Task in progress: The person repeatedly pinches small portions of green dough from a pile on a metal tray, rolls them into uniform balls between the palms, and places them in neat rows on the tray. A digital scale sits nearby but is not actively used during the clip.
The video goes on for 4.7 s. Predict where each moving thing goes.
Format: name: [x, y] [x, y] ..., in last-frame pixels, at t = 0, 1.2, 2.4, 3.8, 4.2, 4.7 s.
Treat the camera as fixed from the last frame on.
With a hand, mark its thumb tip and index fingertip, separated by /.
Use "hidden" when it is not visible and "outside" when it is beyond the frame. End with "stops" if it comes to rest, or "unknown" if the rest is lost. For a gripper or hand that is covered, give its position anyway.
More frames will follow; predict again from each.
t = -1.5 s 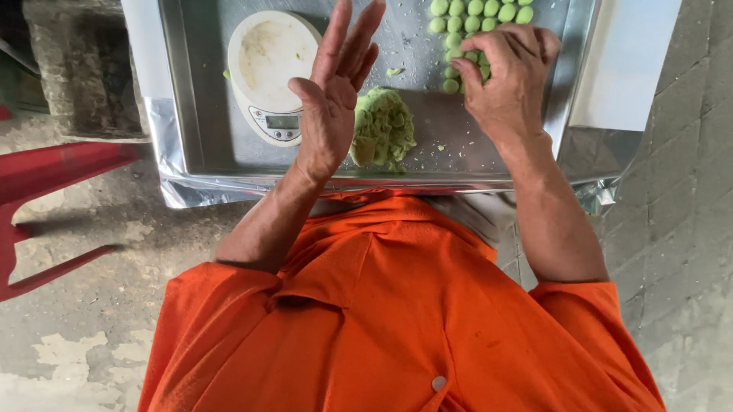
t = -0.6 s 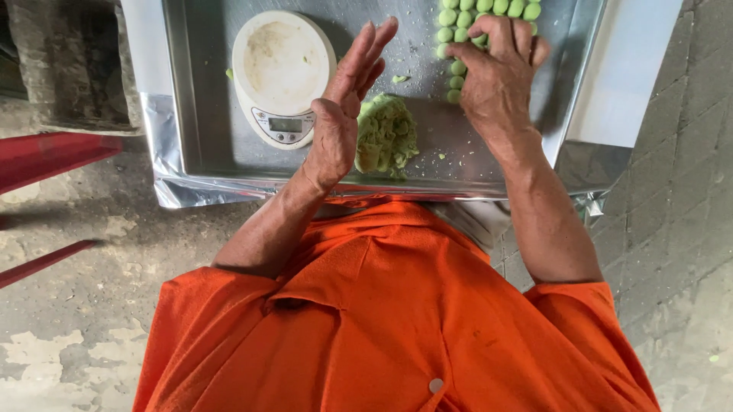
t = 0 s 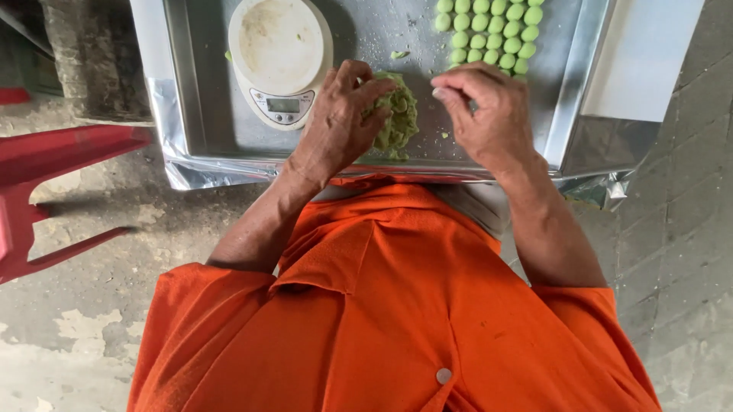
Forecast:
small green dough portion: hidden [396, 87] [396, 112] [303, 103] [286, 109] [293, 115]
left hand: [385, 106]/[392, 83] [354, 82]/[366, 70] [388, 112]/[396, 105] [302, 93]/[304, 96] [225, 99]/[206, 65] [295, 113]/[284, 112]
right hand: [437, 82]/[438, 83] [399, 81]/[394, 73] [420, 106]/[411, 95] [432, 119]/[438, 108] [451, 127]/[455, 121] [387, 143]/[389, 136]

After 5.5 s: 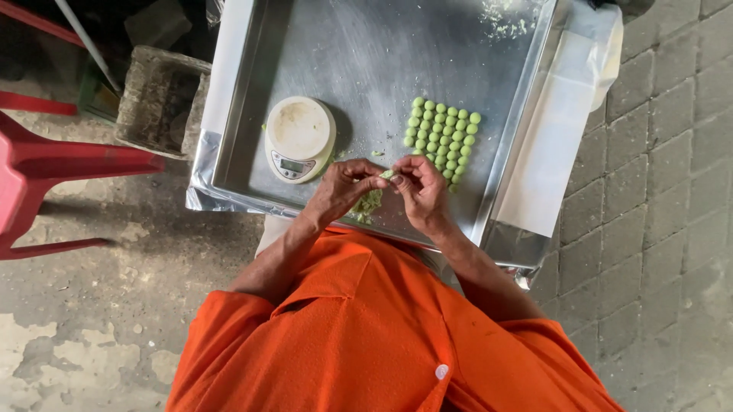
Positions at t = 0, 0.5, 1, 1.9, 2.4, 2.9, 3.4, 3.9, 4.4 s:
left hand: [387, 185]/[385, 174] [381, 182]/[382, 174] [380, 178]/[384, 169] [388, 185]/[389, 182] [381, 178]/[386, 179] [383, 188]/[383, 193] [389, 188]/[395, 171] [380, 180]/[379, 188] [389, 176]/[388, 166]
right hand: [394, 174]/[395, 168] [385, 170]/[379, 168] [373, 177]/[378, 167] [399, 179]/[398, 173] [379, 186]/[393, 180] [387, 181]/[392, 177] [392, 177]/[388, 173] [382, 187]/[389, 175] [407, 169]/[401, 161]

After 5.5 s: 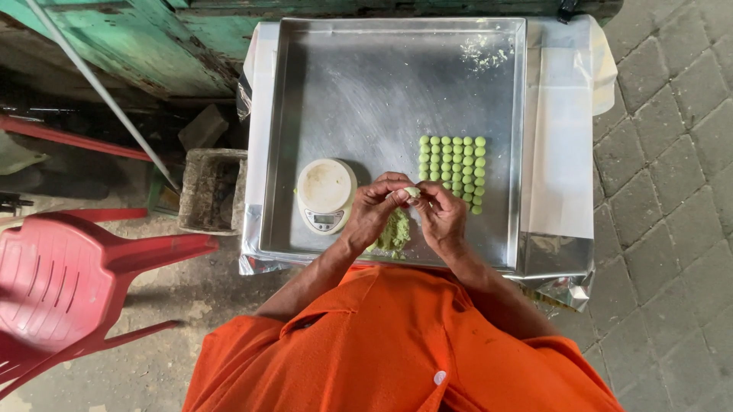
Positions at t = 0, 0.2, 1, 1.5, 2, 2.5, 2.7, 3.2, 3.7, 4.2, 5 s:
small green dough portion: [412, 192] [412, 190] [407, 190] [408, 193] [408, 181] [418, 189] [413, 179] [421, 171] [432, 181] [426, 183] [425, 185]
left hand: [410, 193]/[418, 188] [412, 191]/[414, 182] [403, 191]/[407, 185] [407, 192]/[413, 185] [409, 182]/[412, 179] [416, 196]/[423, 177] [415, 181]/[419, 176] [411, 171]/[421, 172] [427, 187]/[425, 183] [422, 186]/[423, 168] [418, 184]/[422, 175]
right hand: [413, 197]/[423, 187] [418, 194]/[429, 184] [415, 195]/[411, 183] [418, 193]/[411, 195] [412, 186]/[417, 178] [429, 180]/[435, 175] [417, 186]/[421, 177] [427, 177]/[435, 166] [428, 182]/[430, 183] [430, 182]/[423, 183] [431, 187]/[429, 187]

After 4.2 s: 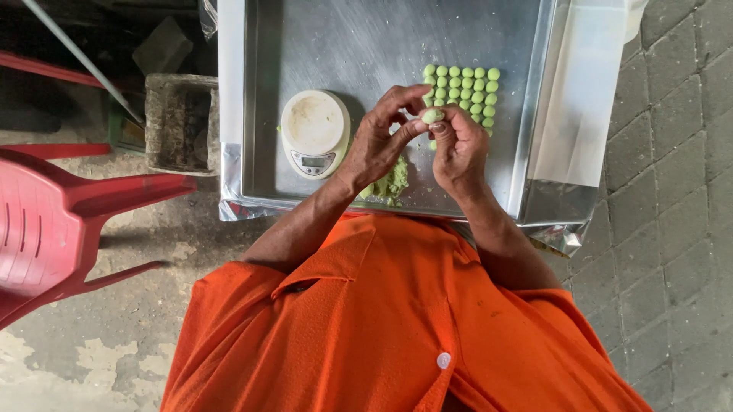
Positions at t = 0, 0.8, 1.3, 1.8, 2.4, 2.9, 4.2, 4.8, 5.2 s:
small green dough portion: [432, 117] [430, 119] [427, 113] [429, 115] [432, 118] [425, 113] [427, 120] [416, 133] [394, 121]
left hand: [428, 120]/[430, 97] [424, 118]/[429, 106] [420, 115]/[425, 101] [417, 119]/[428, 110] [432, 125]/[438, 106] [423, 123]/[425, 98] [420, 125]/[432, 110] [426, 141]/[430, 124] [405, 130]/[402, 110]
right hand: [436, 115]/[426, 116] [436, 122]/[432, 122] [437, 125]/[432, 101] [444, 118]/[443, 108] [441, 124]/[434, 115] [427, 124]/[428, 113] [434, 126]/[438, 122] [427, 135]/[435, 131] [413, 160]/[412, 155]

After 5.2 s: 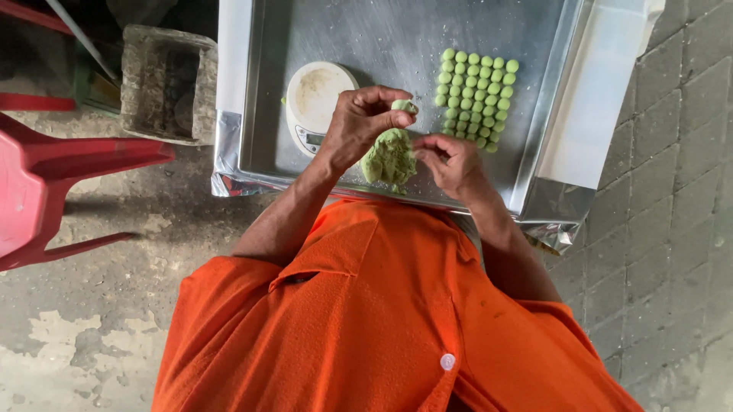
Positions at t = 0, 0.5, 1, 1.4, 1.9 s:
small green dough portion: [403, 108] [412, 99] [422, 118] [392, 97] [414, 121]
left hand: [415, 118]/[413, 96] [406, 100]/[416, 87] [428, 122]/[431, 112] [394, 103]/[398, 80] [424, 126]/[423, 115]
right hand: [414, 150]/[413, 144] [428, 126]/[427, 122] [426, 130]/[430, 128] [401, 163]/[397, 162] [406, 137]/[422, 117]

